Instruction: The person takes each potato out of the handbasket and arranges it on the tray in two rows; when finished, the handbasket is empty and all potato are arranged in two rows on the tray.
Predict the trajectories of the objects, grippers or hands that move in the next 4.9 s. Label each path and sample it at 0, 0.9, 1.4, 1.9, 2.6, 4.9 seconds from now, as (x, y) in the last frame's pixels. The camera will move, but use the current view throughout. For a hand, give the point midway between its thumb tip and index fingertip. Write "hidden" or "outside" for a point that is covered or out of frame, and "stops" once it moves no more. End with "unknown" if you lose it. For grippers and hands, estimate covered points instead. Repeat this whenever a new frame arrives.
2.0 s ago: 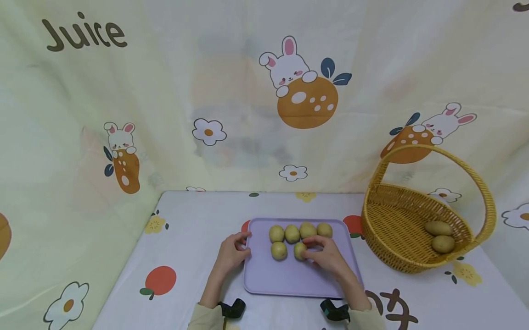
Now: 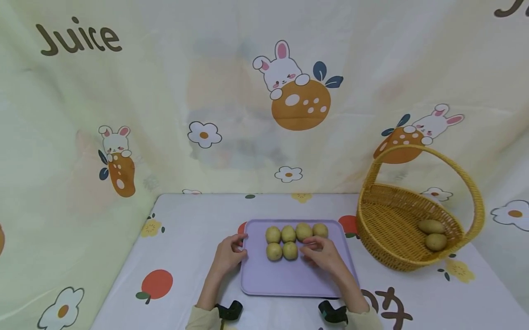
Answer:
oblong yellow potato: (431, 226) (431, 226) (431, 226) hidden hidden (414, 222)
right hand: (310, 244) (346, 219) (381, 205) (407, 205) (431, 209) (419, 220)

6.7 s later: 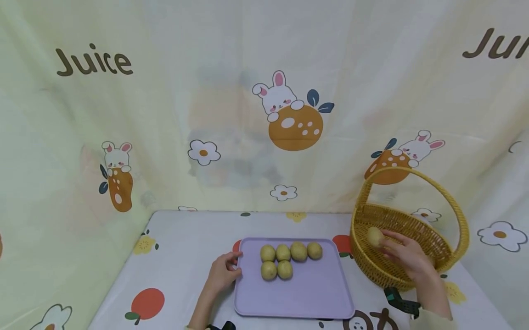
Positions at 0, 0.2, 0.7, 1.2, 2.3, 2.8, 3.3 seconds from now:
oblong yellow potato: (375, 237) (373, 239) (359, 242) (332, 250) (303, 269) stops
right hand: (382, 234) (379, 235) (368, 237) (342, 245) (313, 265) stops

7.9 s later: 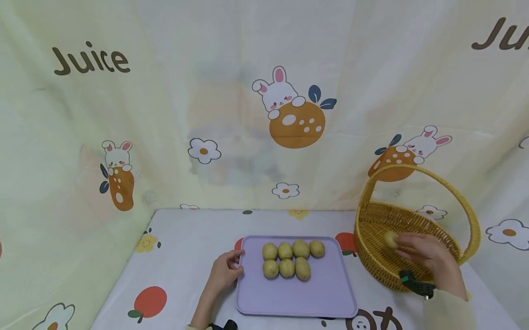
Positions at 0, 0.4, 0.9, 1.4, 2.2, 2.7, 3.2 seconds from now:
round yellow potato: (392, 239) (381, 232) (359, 232) (342, 238) (323, 263) (321, 267) (318, 268)
right hand: (398, 235) (388, 228) (367, 228) (349, 232) (332, 257) (330, 262) (330, 263)

